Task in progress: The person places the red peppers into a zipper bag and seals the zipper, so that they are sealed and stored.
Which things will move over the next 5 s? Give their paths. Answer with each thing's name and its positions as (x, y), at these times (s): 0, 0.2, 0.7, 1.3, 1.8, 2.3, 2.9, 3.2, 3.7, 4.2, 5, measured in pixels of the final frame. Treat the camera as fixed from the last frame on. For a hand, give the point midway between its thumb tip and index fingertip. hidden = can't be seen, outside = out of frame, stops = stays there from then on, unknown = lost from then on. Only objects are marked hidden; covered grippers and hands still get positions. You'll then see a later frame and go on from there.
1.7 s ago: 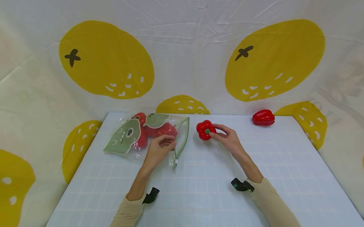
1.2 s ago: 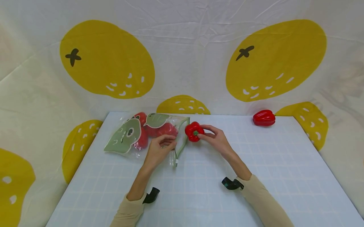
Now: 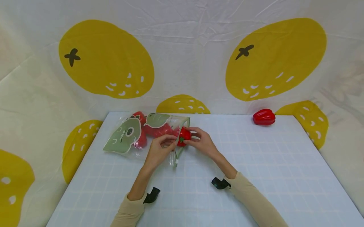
red bell pepper: (183, 137) (181, 138) (178, 140) (172, 141) (169, 139) stops
right hand: (185, 136) (183, 137) (179, 141) (176, 143) (176, 140) (177, 138) (183, 135) (192, 132) (207, 128) (225, 121) (249, 115)

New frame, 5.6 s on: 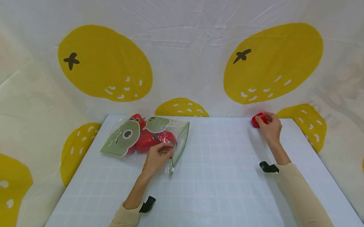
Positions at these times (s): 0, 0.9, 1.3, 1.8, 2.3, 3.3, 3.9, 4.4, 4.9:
red bell pepper: (262, 120) (263, 120) (262, 121) (263, 122) (264, 123) (263, 125) (262, 126) (259, 128) (251, 128)
right hand: (263, 114) (269, 116) (270, 118) (270, 119) (272, 119) (271, 121) (270, 122) (267, 124) (259, 125)

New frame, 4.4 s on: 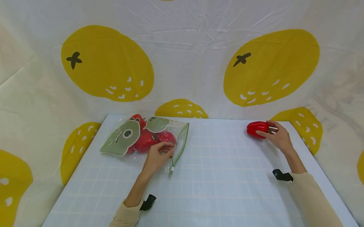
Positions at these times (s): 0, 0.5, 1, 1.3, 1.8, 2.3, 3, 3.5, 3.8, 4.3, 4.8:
red bell pepper: (258, 130) (250, 130) (241, 130) (234, 131) (221, 132) (207, 134) (194, 136) (188, 136) (185, 135) (182, 136) (178, 134)
right hand: (265, 126) (258, 127) (248, 128) (241, 130) (227, 132) (211, 134) (198, 135) (192, 134) (189, 132) (187, 133) (183, 134)

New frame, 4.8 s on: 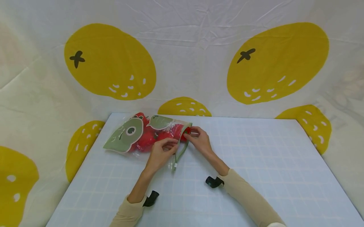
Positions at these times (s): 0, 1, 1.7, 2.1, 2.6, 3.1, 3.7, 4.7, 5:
red bell pepper: (181, 132) (175, 131) stops
left hand: (177, 146) (177, 146) (178, 148) (179, 149) (178, 153) (175, 162) (172, 177) (175, 178) (176, 176)
right hand: (186, 132) (180, 130) (185, 132) (189, 132) (193, 138) (192, 150) (184, 165) (174, 174) (175, 172)

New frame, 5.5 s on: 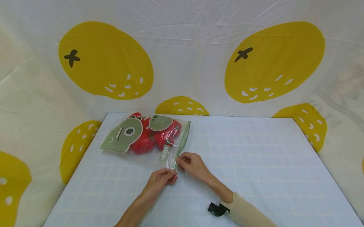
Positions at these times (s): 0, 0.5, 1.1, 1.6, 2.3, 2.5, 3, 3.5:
right hand: (175, 163) (177, 154) (178, 142) (179, 137) (181, 131) (182, 129) (184, 122) (185, 117)

